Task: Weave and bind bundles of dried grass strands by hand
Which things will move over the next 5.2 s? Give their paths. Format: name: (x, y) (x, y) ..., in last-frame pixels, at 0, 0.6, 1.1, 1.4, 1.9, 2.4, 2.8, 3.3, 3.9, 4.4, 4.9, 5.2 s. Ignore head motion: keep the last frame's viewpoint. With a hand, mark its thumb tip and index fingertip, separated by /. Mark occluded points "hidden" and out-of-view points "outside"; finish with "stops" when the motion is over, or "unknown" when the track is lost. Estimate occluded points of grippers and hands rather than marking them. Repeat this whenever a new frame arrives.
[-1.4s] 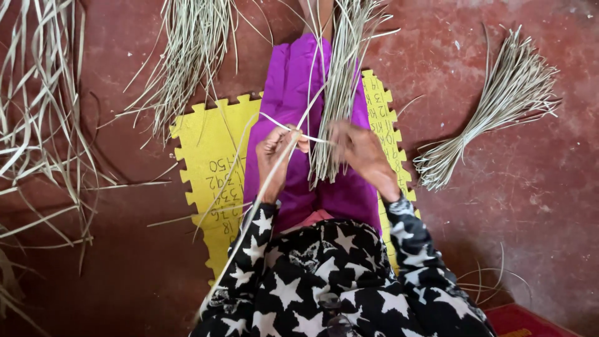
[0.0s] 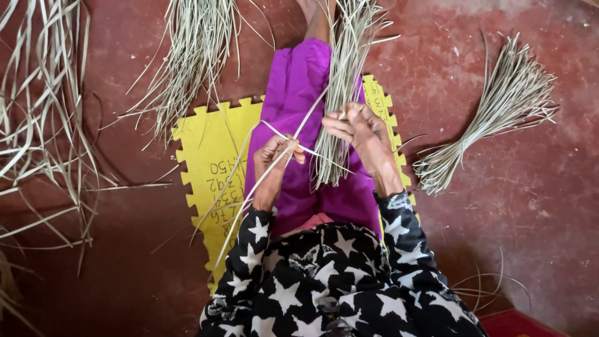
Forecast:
woven bunch of dried grass strands: (293, 141) (308, 142) (304, 143) (311, 138) (320, 133) (310, 132) (308, 134) (314, 131) (304, 126) (295, 125) (292, 123) (316, 133)
left hand: (294, 142)/(298, 142) (310, 139)/(311, 137) (307, 145)/(310, 144) (314, 142)/(316, 138) (319, 136)/(321, 130) (313, 135)/(314, 129) (297, 151)/(307, 135) (316, 132)/(316, 132) (304, 127)/(303, 130) (297, 124)/(298, 125) (300, 131)/(300, 133) (308, 131)/(307, 130)
right hand: (351, 112)/(340, 111) (320, 153)/(311, 147) (446, 130)/(448, 125) (377, 118)/(370, 107) (326, 131)/(326, 125) (317, 135)/(310, 127) (292, 138)/(301, 122) (227, 142)/(232, 143) (316, 142)/(297, 123) (318, 129)/(306, 110) (287, 139)/(268, 132) (210, 170)/(153, 140)

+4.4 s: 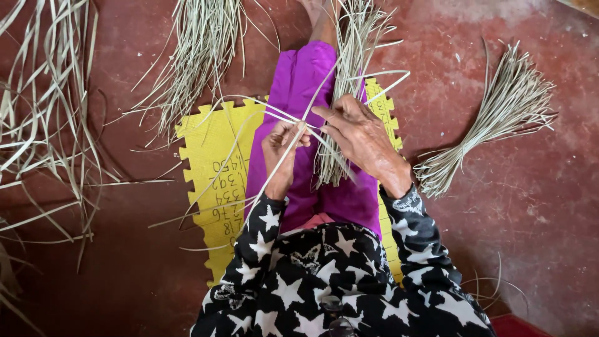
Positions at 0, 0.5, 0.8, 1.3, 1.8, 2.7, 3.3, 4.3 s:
woven bunch of dried grass strands: (301, 124) (298, 123) (322, 133) (301, 126) (288, 126) (288, 126) (293, 128) (309, 123)
left hand: (303, 124)/(304, 125) (305, 132)/(305, 133) (312, 132)/(312, 130) (300, 127)/(303, 128) (287, 127)/(293, 131) (290, 125)/(293, 130) (295, 129)/(297, 128) (310, 125)/(308, 126)
right hand: (324, 129)/(313, 110) (293, 138)/(276, 131) (217, 166)/(165, 134) (349, 112)/(335, 106) (365, 134)/(365, 138) (339, 153)/(333, 152) (437, 213)/outside (315, 128)/(314, 126)

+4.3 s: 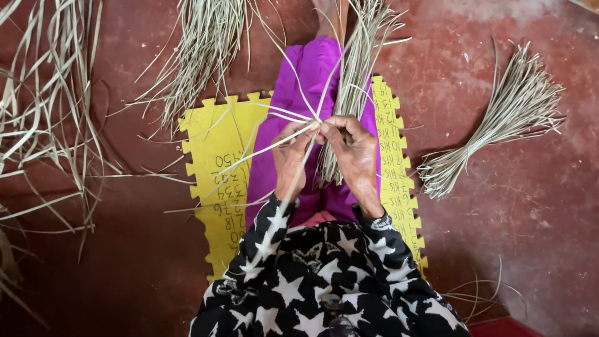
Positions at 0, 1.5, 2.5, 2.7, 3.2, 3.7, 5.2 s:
woven bunch of dried grass strands: (317, 122) (314, 119) (309, 119) (312, 116) (298, 114) (289, 99) (299, 132)
left hand: (318, 124)/(316, 125) (315, 124)/(317, 121) (310, 122)/(310, 127) (310, 119)/(314, 127) (299, 112)/(303, 122) (288, 98)/(288, 111) (306, 145)/(305, 144)
right hand: (323, 126)/(322, 124) (325, 129)/(326, 115) (371, 112)/(371, 114) (315, 156)/(307, 136) (360, 117)/(357, 133) (370, 117)/(361, 108) (359, 104)/(360, 106)

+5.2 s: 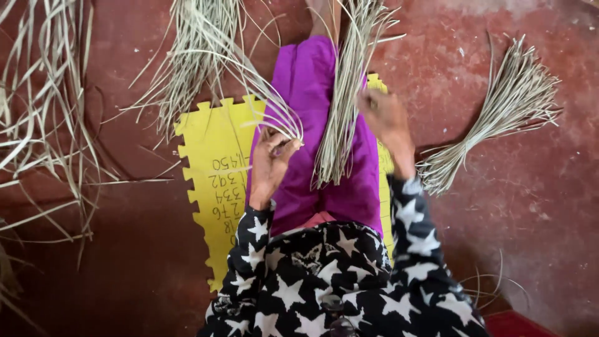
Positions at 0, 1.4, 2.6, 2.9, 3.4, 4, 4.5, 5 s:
woven bunch of dried grass strands: (292, 131) (301, 131) (298, 138) (300, 137) (306, 137) (316, 134) (302, 132) (303, 131)
left hand: (300, 144)/(298, 144) (306, 146)/(304, 147) (300, 152)/(296, 155) (306, 151)/(299, 151) (313, 151)/(308, 152) (323, 146)/(321, 145) (306, 142)/(304, 142) (304, 142)/(310, 130)
right hand: (353, 101)/(354, 103) (351, 117)/(343, 114) (367, 101)/(378, 91) (344, 43)/(356, 22) (349, 49)/(345, 51) (349, 124)/(340, 127) (320, 124)/(312, 124) (329, 122)/(322, 126)

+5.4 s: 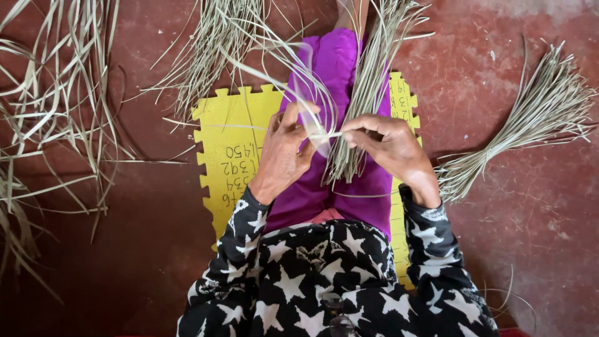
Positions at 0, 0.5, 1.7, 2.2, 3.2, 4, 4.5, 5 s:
woven bunch of dried grass strands: (326, 129) (331, 125) (330, 117) (320, 103) (323, 100) (330, 101) stops
left hand: (323, 139)/(325, 136) (330, 136)/(326, 135) (329, 126)/(330, 125) (318, 110)/(317, 111) (325, 104)/(323, 100) (332, 104)/(335, 100) (330, 108)/(333, 101) (327, 109)/(327, 98)
right hand: (350, 139)/(336, 125) (357, 122)/(348, 117) (350, 113)/(346, 112) (364, 113)/(355, 108) (312, 135)/(311, 130) (329, 143)/(330, 137) (340, 133)/(336, 133) (303, 203)/(304, 201)

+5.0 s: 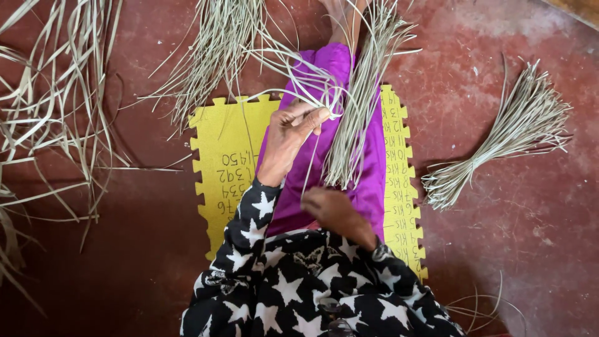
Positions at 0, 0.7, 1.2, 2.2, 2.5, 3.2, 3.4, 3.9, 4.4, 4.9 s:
woven bunch of dried grass strands: (328, 109) (324, 105) (331, 114) (327, 125) (330, 124) (305, 133) (313, 138) (327, 138) stops
left hand: (327, 114)/(326, 103) (319, 113)/(323, 108) (331, 118)/(333, 110) (320, 134)/(324, 123) (325, 132)/(327, 125) (297, 139)/(306, 126) (308, 147)/(320, 131) (325, 149)/(328, 148) (324, 143)/(324, 149) (329, 144)/(321, 147)
right hand: (300, 207)/(301, 205) (292, 205)/(293, 196) (320, 145)/(314, 148) (273, 221)/(275, 223) (278, 222)/(280, 222) (348, 178)/(352, 188) (336, 194)/(331, 175) (335, 134)/(329, 120) (335, 134)/(332, 126) (334, 135)/(332, 131)

